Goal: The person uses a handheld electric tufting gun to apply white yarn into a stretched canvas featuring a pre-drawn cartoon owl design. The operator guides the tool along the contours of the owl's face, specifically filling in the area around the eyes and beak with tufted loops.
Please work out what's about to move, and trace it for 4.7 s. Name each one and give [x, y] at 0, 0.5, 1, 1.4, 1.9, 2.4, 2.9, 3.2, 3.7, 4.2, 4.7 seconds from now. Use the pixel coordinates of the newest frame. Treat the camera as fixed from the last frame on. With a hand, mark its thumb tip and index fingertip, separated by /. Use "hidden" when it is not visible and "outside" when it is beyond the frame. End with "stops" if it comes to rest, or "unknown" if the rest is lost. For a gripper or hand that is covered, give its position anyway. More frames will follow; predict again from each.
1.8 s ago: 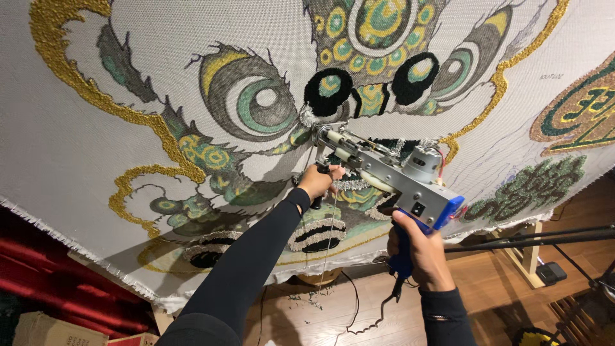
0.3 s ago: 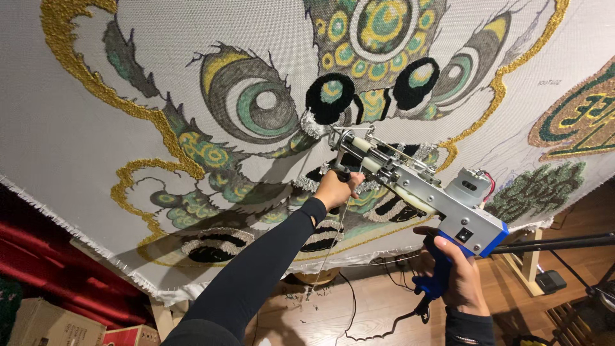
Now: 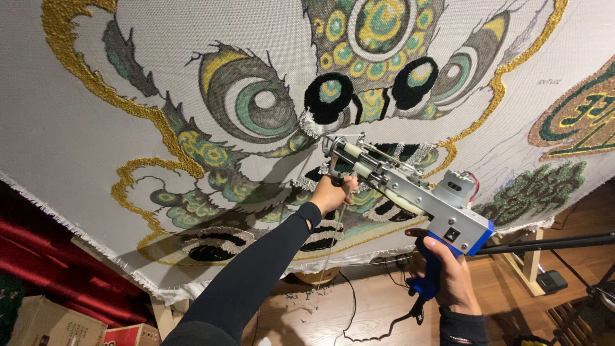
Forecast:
silver and blue electric tufting gun: [419, 197] [410, 194] [407, 192] [395, 186] [378, 181] [386, 178] [419, 186] [438, 194] [418, 192] [413, 189] [408, 185]
left hand: [354, 182]/[356, 181] [350, 186]/[348, 188] [349, 184]/[346, 185] [341, 176]/[339, 178] [330, 165]/[327, 172] [330, 161]/[328, 166] [355, 177]/[360, 176] [365, 184]/[365, 186] [354, 187]/[354, 191] [351, 187]/[349, 191] [343, 183]/[343, 186]
right hand: [428, 240]/[411, 233] [418, 236]/[401, 230] [414, 233]/[398, 230] [397, 225]/[397, 232] [375, 216]/[376, 222] [381, 212]/[380, 217] [432, 226]/[428, 236] [447, 238]/[425, 230] [428, 235]/[408, 230] [421, 230]/[401, 226] [413, 225]/[401, 224]

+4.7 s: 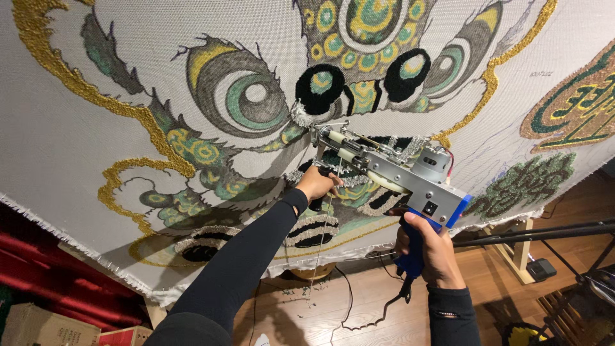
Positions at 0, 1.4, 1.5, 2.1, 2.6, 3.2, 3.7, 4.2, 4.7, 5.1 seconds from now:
silver and blue electric tufting gun: [403, 178] [409, 181] [413, 184] [416, 191] [410, 188] [402, 181] [383, 173] [382, 170] [402, 177] [423, 187]
left hand: [338, 179]/[338, 181] [344, 167]/[346, 165] [348, 168]/[350, 167] [351, 178]/[350, 181] [346, 181]/[346, 184] [339, 180]/[342, 182] [334, 164]/[334, 166] [331, 154]/[330, 160] [345, 166]/[342, 158] [356, 173]/[348, 160]
right hand: [408, 217]/[396, 216] [416, 222]/[416, 228] [423, 225]/[417, 228] [425, 231]/[405, 225] [420, 229]/[399, 224] [411, 221]/[393, 217] [384, 208]/[386, 216] [382, 204]/[378, 211] [406, 216]/[404, 225] [432, 230]/[410, 223]

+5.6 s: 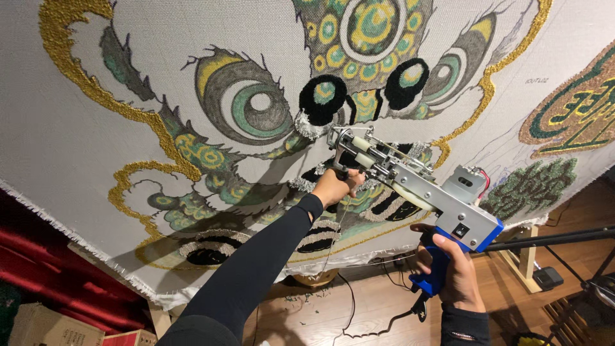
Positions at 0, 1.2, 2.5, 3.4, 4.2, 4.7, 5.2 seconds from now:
silver and blue electric tufting gun: [430, 195] [401, 187] [377, 176] [392, 181] [427, 199] [410, 199] [402, 193]
left hand: [361, 179]/[361, 176] [338, 185]/[333, 187] [299, 165]/[292, 160] [326, 173]/[319, 171] [351, 184]/[354, 188] [339, 193]/[343, 197] [336, 185]/[337, 189]
right hand: [436, 236]/[415, 227] [407, 226]/[388, 223] [371, 211]/[373, 218] [393, 223]/[394, 229] [428, 246]/[412, 234] [415, 244]/[397, 235] [405, 234]/[387, 227]

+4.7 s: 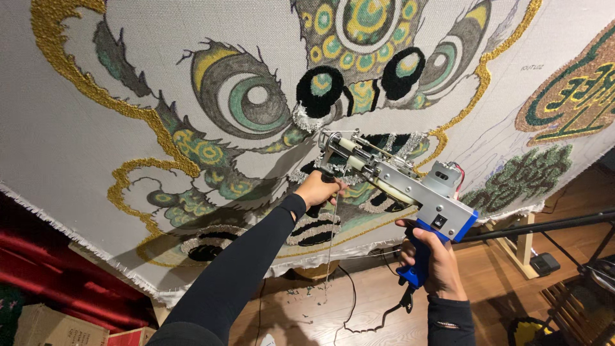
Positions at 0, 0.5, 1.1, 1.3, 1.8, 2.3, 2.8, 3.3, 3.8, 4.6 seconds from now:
silver and blue electric tufting gun: [411, 188] [404, 182] [380, 164] [382, 164] [379, 168] [377, 168] [384, 171] [416, 186] [421, 194] [412, 191]
left hand: [340, 185]/[344, 188] [337, 177]/[338, 180] [314, 156]/[305, 163] [312, 153]/[300, 156] [311, 151]/[300, 156] [311, 149]/[301, 153] [320, 154]/[310, 158] [354, 170]/[356, 168] [351, 182]/[352, 186] [344, 186]/[339, 191]
right hand: [417, 232]/[399, 224] [408, 222]/[390, 216] [379, 202]/[375, 199] [378, 203]/[374, 203] [374, 204]/[372, 208] [374, 204]/[370, 208] [382, 210]/[375, 210] [420, 228]/[402, 220] [427, 235]/[408, 228] [419, 233]/[399, 227]

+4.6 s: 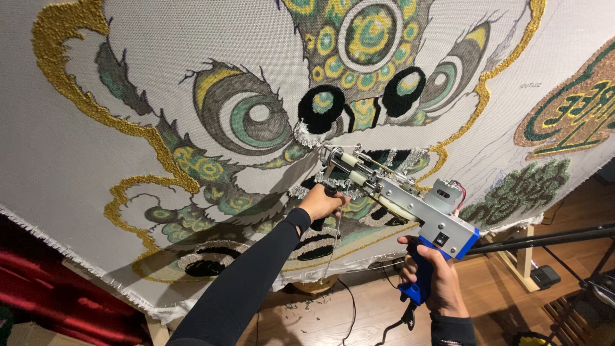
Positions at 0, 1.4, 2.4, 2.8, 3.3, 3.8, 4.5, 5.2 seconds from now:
silver and blue electric tufting gun: [413, 205] [381, 184] [410, 193] [438, 203] [422, 204] [414, 200] [389, 188] [381, 183]
left hand: [346, 199]/[341, 204] [314, 166]/[302, 167] [351, 179]/[349, 169] [366, 184]/[365, 185] [354, 194]/[355, 196] [347, 194]/[350, 197] [331, 182]/[329, 185] [319, 168]/[306, 183]
right hand: [422, 248]/[401, 241] [376, 223]/[367, 224] [416, 240]/[398, 230] [446, 250]/[421, 239] [431, 250]/[407, 241] [425, 246]/[402, 238] [393, 227]/[377, 222] [378, 221]/[369, 223]

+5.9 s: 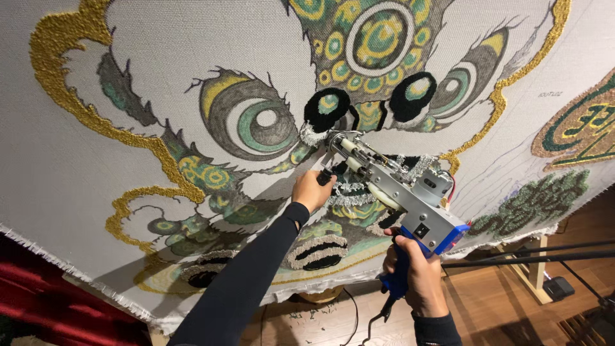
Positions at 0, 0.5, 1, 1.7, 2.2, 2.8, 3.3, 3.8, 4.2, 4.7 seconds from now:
silver and blue electric tufting gun: [402, 196] [441, 213] [453, 218] [438, 216] [427, 210] [420, 204] [414, 204] [438, 214] [429, 211] [436, 215]
left hand: [336, 178]/[327, 183] [373, 196]/[373, 191] [369, 204]/[372, 209] [366, 206]/[363, 210] [357, 204]/[357, 208] [350, 203]/[351, 207] [346, 201]/[341, 205] [363, 210]/[356, 213] [358, 207]/[350, 211] [361, 212]/[355, 215]
right hand: [399, 238]/[387, 234] [450, 263]/[426, 250] [465, 270]/[437, 257] [450, 266]/[425, 255] [441, 259]/[416, 249] [430, 252]/[410, 245] [423, 251]/[405, 245] [449, 263]/[423, 254] [442, 259]/[417, 251] [449, 263]/[423, 255]

